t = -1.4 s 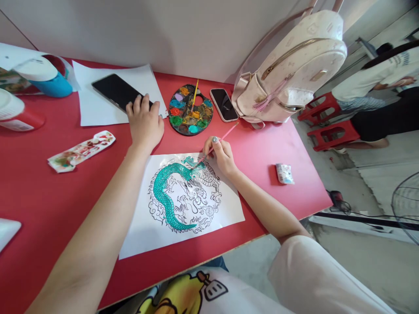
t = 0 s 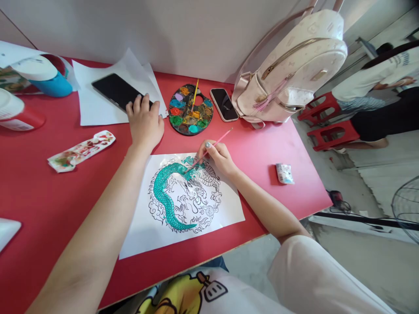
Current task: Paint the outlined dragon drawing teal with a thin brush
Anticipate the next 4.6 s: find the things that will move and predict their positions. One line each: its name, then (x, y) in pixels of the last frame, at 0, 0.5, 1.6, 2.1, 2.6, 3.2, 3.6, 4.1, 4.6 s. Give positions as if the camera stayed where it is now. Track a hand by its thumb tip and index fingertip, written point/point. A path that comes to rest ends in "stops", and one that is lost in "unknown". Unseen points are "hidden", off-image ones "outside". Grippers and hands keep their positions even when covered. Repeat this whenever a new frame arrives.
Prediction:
right hand: (205, 141)/(200, 159) (204, 141)/(199, 159) (215, 135)/(204, 158) (208, 138)/(204, 159) (214, 136)/(206, 159) (215, 135)/(206, 158) stops

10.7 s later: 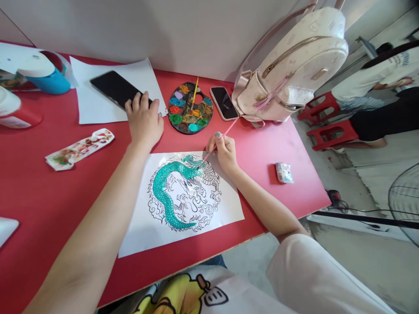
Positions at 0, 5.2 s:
thin pink paintbrush: (217, 144) (229, 137)
right hand: (213, 127)/(213, 153) (227, 130)/(216, 140)

